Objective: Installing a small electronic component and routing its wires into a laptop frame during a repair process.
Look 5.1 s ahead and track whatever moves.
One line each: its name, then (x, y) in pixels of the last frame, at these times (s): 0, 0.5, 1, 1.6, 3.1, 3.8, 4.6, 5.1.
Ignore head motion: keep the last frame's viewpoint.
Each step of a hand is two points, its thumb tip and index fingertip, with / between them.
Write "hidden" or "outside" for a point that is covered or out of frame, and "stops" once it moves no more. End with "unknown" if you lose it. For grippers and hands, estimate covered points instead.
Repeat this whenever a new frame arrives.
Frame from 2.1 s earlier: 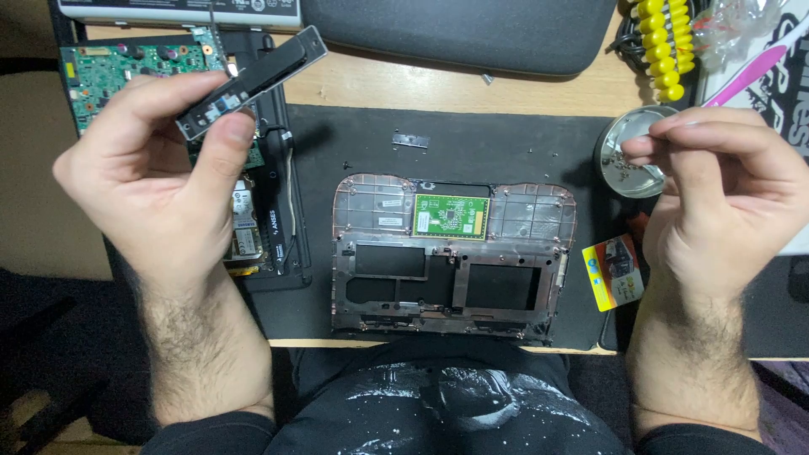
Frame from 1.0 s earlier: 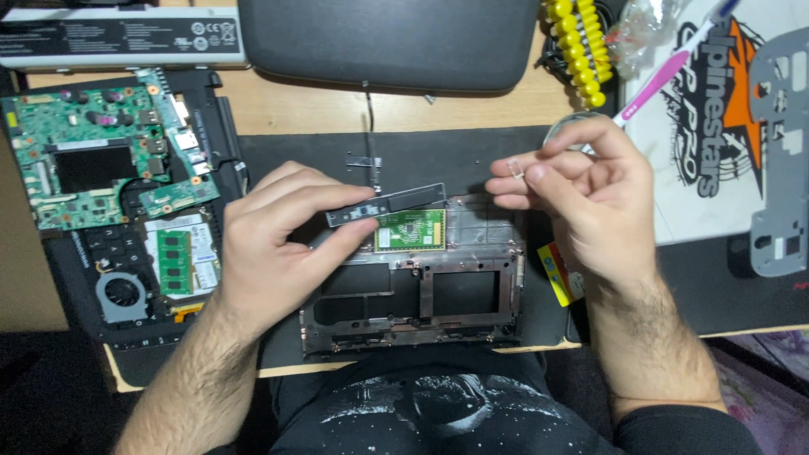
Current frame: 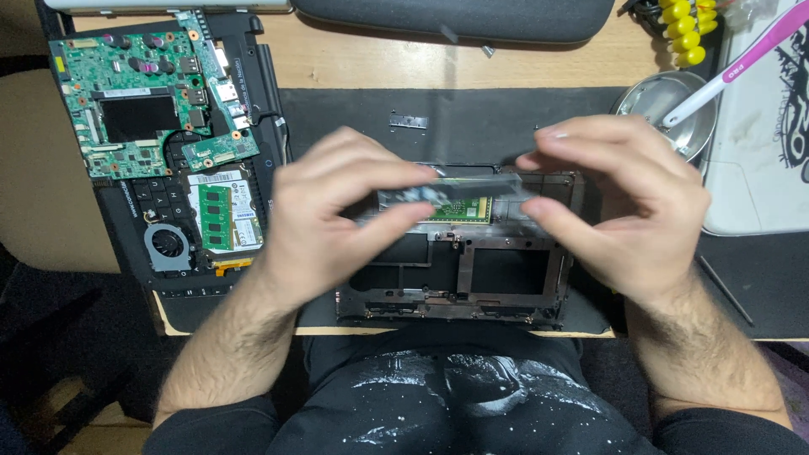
black touchpad button bar with ribbon cable: (453, 192) (481, 210) (559, 149) (584, 133) (632, 118) (624, 119) (633, 104) (621, 95)
small white plastic scissor clip: (560, 134) (529, 178) (621, 127) (649, 115) (704, 98) (696, 102) hidden hidden
small flat rectangular button cap: (408, 121) (408, 121) (408, 121) (408, 121) (418, 126) (429, 129) stops
left hand: (437, 207)/(427, 176) (466, 223)/(463, 192) (171, 84)/(179, 100) (290, 111)/(289, 125) (418, 128)/(411, 115) (401, 236)/(388, 185) (420, 337)/(405, 281) (415, 342)/(393, 305)
right hand: (519, 194)/(548, 141) (502, 218)/(515, 187) (581, 162)/(605, 134) (601, 149)/(633, 122) (650, 128)/(689, 102) (641, 133)/(676, 108) (632, 87)/(675, 117) (635, 108)/(675, 93)

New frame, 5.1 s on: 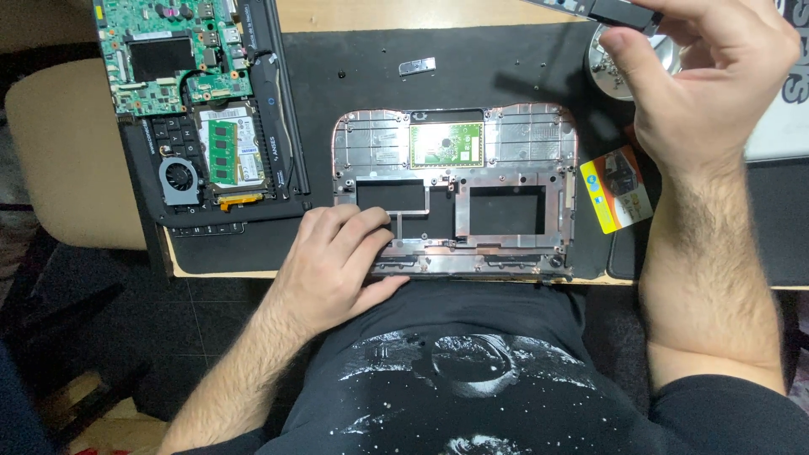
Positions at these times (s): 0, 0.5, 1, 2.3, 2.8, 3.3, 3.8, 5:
black touchpad button bar with ribbon cable: (592, 8) outside outside outside outside (522, 64) (518, 62) (529, 57)
laptop palmrest frame with green touchpad board: (453, 191) (462, 182) (463, 125) (445, 213) (442, 209) (442, 198) stops
left hand: (406, 274)/(384, 234) (374, 240)/(379, 229) (345, 141)/(344, 119) (390, 288)/(384, 260) (394, 270)/(382, 239) (399, 110)/(402, 114) (397, 90)/(407, 112) (393, 100)/(407, 96)
right hand: (604, 17)/(642, 1) outside outside outside outside (540, 67)/(559, 44) (536, 67)/(552, 46) (547, 61)/(568, 38)

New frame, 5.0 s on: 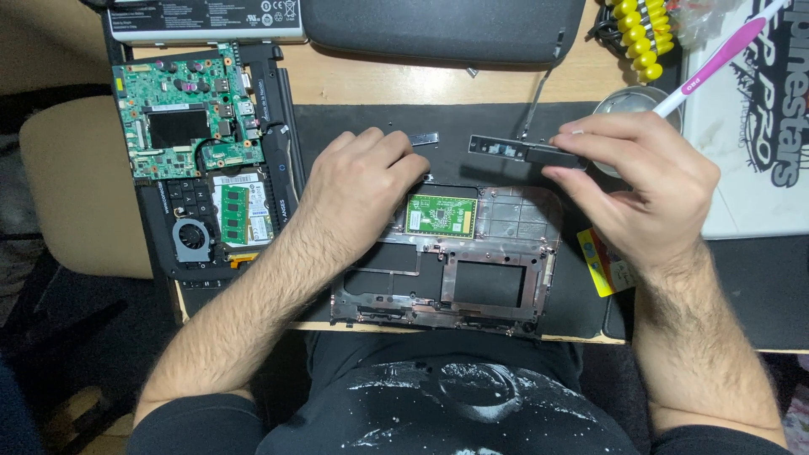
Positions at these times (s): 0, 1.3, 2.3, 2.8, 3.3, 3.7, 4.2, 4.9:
black touchpad button bar with ribbon cable: (527, 153) (455, 177) (467, 183) (467, 189) stops
small white plastic scissor clip: (578, 130) (530, 165) (453, 192) stops
left hand: (397, 171)/(411, 169) (427, 177)/(431, 185) (446, 190)/(456, 173) (450, 204)/(467, 193) (455, 206)/(463, 188) (450, 200)/(459, 177) stops
right hand: (544, 156)/(563, 140) (535, 164)/(539, 157) (465, 202)/(461, 195) (458, 195)/(465, 205) (466, 198)/(465, 200) (470, 196)/(471, 198) (470, 195)/(472, 195) (472, 198)/(475, 204)

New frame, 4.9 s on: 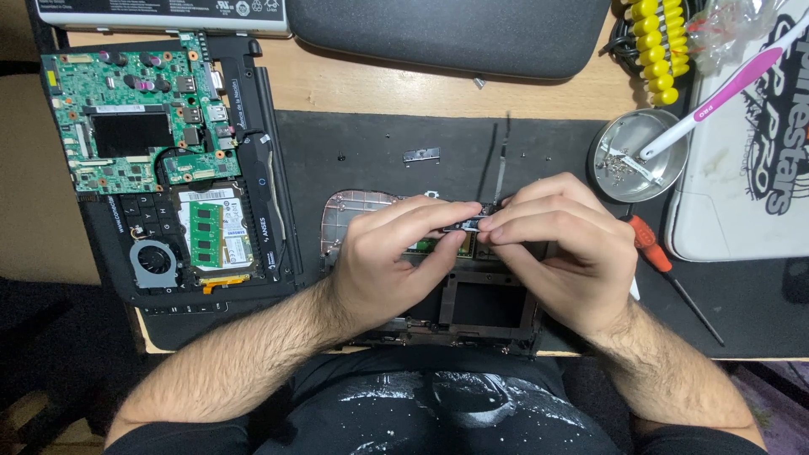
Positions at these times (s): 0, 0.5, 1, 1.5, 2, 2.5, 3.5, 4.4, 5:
black touchpad button bar with ribbon cable: (482, 222) (477, 225) (472, 228) (482, 225) (482, 230) (492, 232) stops
left hand: (461, 227)/(472, 210) (463, 232)/(474, 213) (461, 224)/(466, 220) (455, 226)/(460, 210) (466, 233)/(473, 225) (464, 235)/(468, 225) (473, 248)/(471, 234) (476, 253)/(472, 243) (476, 254)/(471, 242)
right hand: (485, 230)/(490, 239) (484, 233)/(492, 237) (478, 244)/(485, 242) (475, 231)/(496, 224) (482, 227)/(496, 223) (480, 236)/(517, 219) (489, 240)/(525, 190) (491, 238)/(520, 184) (490, 237)/(516, 176)

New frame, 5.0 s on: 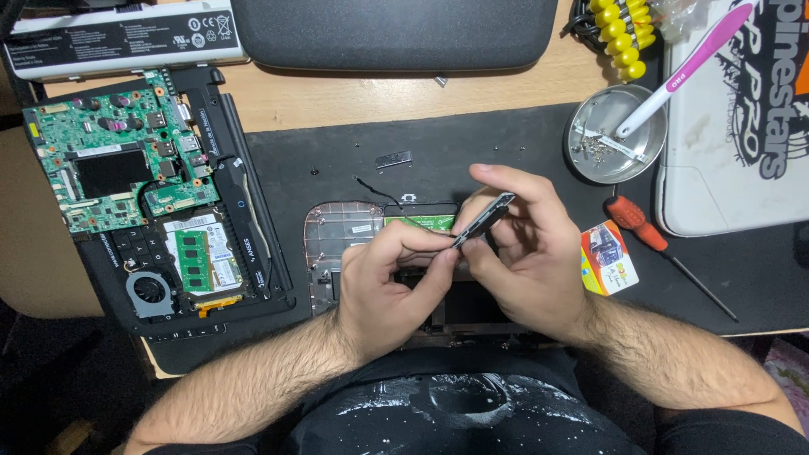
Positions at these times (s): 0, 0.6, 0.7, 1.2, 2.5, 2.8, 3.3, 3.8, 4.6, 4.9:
black touchpad button bar with ribbon cable: (468, 231) (474, 222) (475, 221) (466, 235) (469, 241) (471, 239) (469, 242) (473, 241) (475, 251) (477, 252)
small white plastic scissor clip: hidden (454, 233) (454, 232) (448, 240) hidden hidden hidden (454, 246) stops
left hand: (451, 255)/(446, 243) (423, 239)/(447, 219) (420, 239)/(445, 219) (433, 244)/(438, 230) (442, 255)/(444, 243) (441, 255)/(442, 245) (439, 251)/(439, 250) (436, 255)/(439, 235) (429, 257)/(424, 242) (431, 258)/(428, 245)
right hand: (464, 236)/(480, 173) (469, 231)/(494, 188) (470, 231)/(495, 192) (458, 244)/(484, 213) (465, 242)/(492, 230) (466, 241)/(495, 229) (460, 243)/(493, 237) (477, 242)/(496, 231) (481, 259)/(499, 240) (480, 258)/(499, 240)

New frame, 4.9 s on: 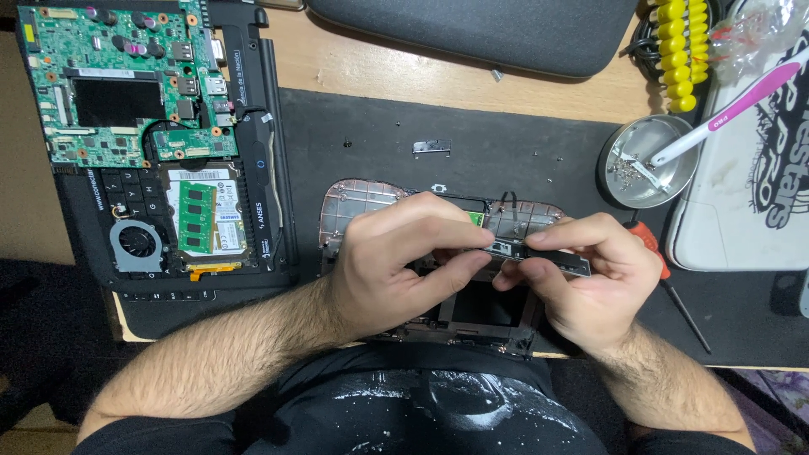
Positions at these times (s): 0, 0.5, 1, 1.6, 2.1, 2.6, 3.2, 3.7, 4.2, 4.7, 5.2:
black touchpad button bar with ribbon cable: (526, 253) (506, 230) (419, 143) (434, 163) (450, 193) (432, 167) (442, 171) (444, 175) (471, 199) (486, 208) (490, 233)
small white plastic scissor clip: (502, 248) (478, 223) (389, 148) (402, 168) (417, 193) (402, 171) (412, 175) (416, 179) (445, 202) (463, 213) (465, 226)
small white plastic scissor clip: (439, 188) (439, 188) (439, 188) hidden hidden hidden hidden hidden (541, 225) (550, 219) (559, 212)
left hand: (486, 253)/(487, 239) (462, 230)/(467, 200) (380, 164)/(370, 126) (391, 185)/(386, 151) (407, 208)/(403, 171) (393, 186)/(388, 151) (403, 192)/(398, 156) (408, 196)/(401, 161) (437, 213)/(437, 184) (450, 237)/(451, 204) (449, 239)/(453, 213)
right hand: (518, 260)/(540, 245) (541, 255)/(566, 214) (478, 185)/(470, 166) (464, 184)/(458, 186) (469, 180)/(472, 188) (464, 190)/(459, 172) (472, 182)/(474, 190) (463, 207)/(463, 207) (544, 228)/(546, 201) (628, 183)/(638, 179) (569, 206)/(573, 203)

